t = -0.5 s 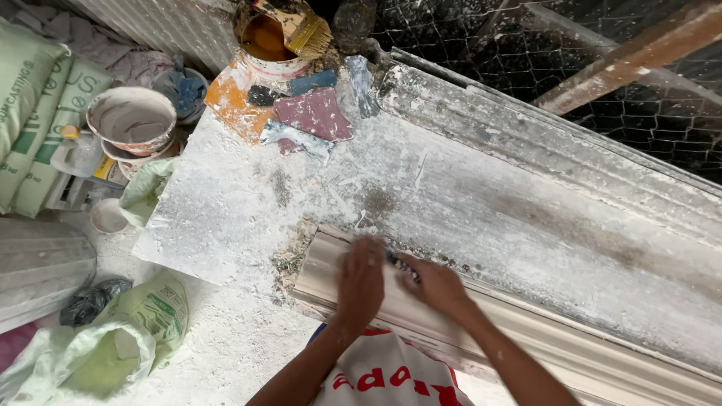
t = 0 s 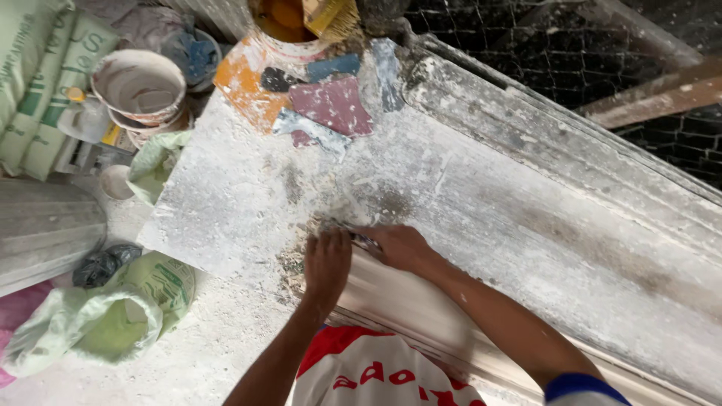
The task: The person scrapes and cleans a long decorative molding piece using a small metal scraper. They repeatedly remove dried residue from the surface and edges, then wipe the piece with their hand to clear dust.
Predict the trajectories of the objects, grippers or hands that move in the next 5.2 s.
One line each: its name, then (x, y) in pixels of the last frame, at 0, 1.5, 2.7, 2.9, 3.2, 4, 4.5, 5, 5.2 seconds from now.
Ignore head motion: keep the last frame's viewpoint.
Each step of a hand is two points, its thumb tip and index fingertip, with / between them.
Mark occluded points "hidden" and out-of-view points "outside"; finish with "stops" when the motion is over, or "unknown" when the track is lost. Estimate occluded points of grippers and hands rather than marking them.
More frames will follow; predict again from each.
small metal scraper: (357, 238) (395, 227) (511, 302) (537, 314) (564, 323) (609, 337) (541, 315) (601, 338) (618, 348)
left hand: (338, 251)/(341, 230) (397, 226)/(417, 231) (504, 299)/(516, 301) (534, 312)/(542, 310) (555, 322)/(564, 320) (600, 338)/(609, 337) (537, 310)/(556, 313) (591, 337)/(607, 338) (611, 345)/(622, 348)
right hand: (371, 247)/(357, 228) (528, 375)/(568, 369) (515, 373)/(562, 368) (512, 370)/(555, 363) (520, 367)/(557, 361) (618, 401)/(653, 399) (617, 403)/(654, 399) (622, 404)/(658, 401) (623, 405)/(657, 405)

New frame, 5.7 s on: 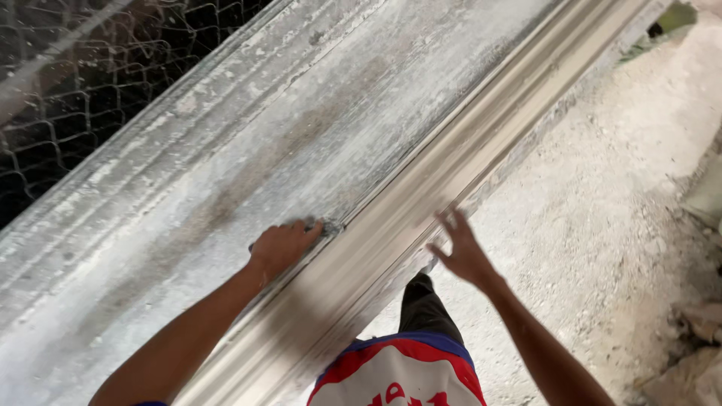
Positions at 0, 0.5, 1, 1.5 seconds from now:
small metal scraper: (311, 230) (418, 136) (493, 55) (498, 69)
left hand: (305, 234)/(321, 217) (410, 145)/(421, 131) (494, 61)/(501, 54) (491, 75)/(500, 63)
right hand: (425, 243)/(435, 206) (483, 160)/(516, 115) (483, 166)/(502, 125) (571, 64)/(579, 36)

